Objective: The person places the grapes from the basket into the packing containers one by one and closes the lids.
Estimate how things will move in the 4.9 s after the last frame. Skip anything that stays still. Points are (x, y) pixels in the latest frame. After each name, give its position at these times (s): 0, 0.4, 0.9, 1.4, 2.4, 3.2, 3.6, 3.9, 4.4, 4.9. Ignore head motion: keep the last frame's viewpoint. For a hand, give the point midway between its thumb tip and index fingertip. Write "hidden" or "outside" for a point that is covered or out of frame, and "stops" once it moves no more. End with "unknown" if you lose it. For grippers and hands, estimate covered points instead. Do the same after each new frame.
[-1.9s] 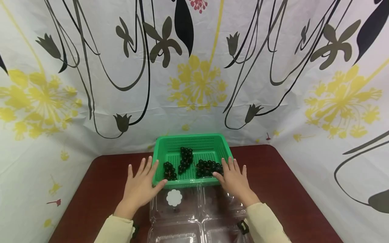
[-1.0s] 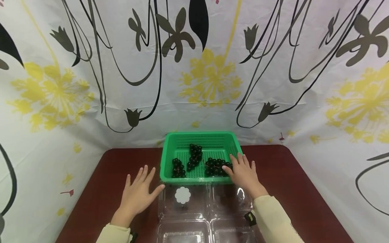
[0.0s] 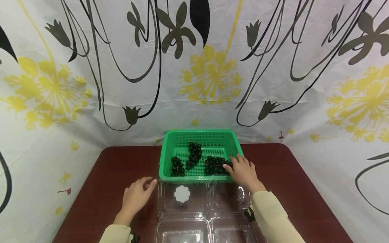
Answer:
left hand: (158, 179) (159, 175) (161, 173) (165, 172) (165, 177) stops
right hand: (231, 162) (231, 162) (231, 164) (228, 163) (227, 166) (221, 169) (220, 170) (220, 170) stops

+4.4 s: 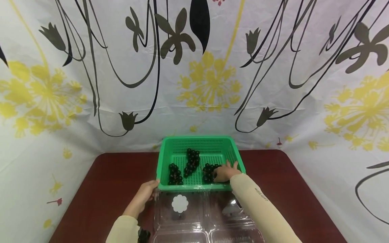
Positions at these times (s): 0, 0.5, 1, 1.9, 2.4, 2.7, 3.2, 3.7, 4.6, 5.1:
large bunch of dark grapes: (213, 173) (213, 173) (213, 173) (213, 172) (211, 173) (211, 173) (211, 173) (212, 173) (212, 165) (212, 161)
right hand: (217, 178) (217, 180) (216, 180) (216, 178) (214, 175) (215, 175) (215, 178) (215, 176) (218, 168) (219, 164)

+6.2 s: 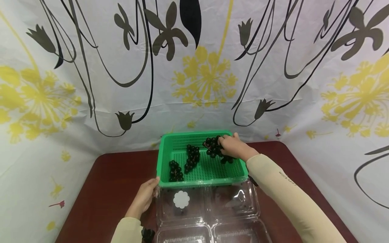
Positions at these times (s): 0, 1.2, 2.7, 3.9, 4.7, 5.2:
large bunch of dark grapes: (217, 148) (204, 147) (184, 184) (175, 222) (175, 237) (177, 236)
left hand: (162, 182) (163, 182) (154, 192) (155, 209) (164, 206) (167, 208)
right hand: (223, 150) (214, 146) (196, 184) (189, 219) (186, 233) (185, 240)

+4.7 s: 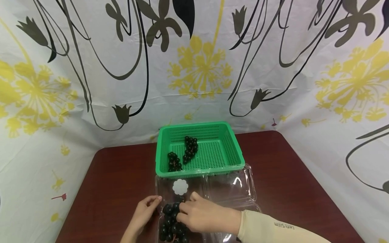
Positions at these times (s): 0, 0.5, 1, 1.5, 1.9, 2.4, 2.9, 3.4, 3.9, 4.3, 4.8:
large bunch of dark grapes: (174, 223) (177, 223) (178, 224) (179, 224) (181, 224) (181, 224) (181, 225) (180, 225) (181, 225) (181, 225) (185, 230)
right hand: (185, 220) (185, 227) outside outside outside outside (180, 237) (178, 239) (178, 241) (179, 235) (201, 175)

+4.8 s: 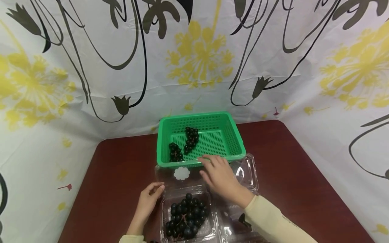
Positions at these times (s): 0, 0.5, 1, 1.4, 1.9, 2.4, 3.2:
clear clamshell container with fruit sticker: (185, 199) (186, 200) (187, 208) (188, 213) (188, 215) (188, 217) (189, 218)
left hand: (168, 185) (168, 186) (164, 192) (160, 197) (164, 205) (164, 213) (165, 228)
right hand: (201, 166) (206, 166) (211, 178) (214, 191) (218, 211) (220, 226) (219, 242)

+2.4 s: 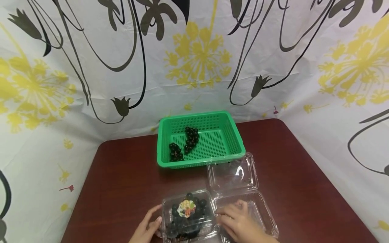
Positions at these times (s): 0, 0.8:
left hand: (165, 212) (166, 227)
right hand: (220, 225) (219, 240)

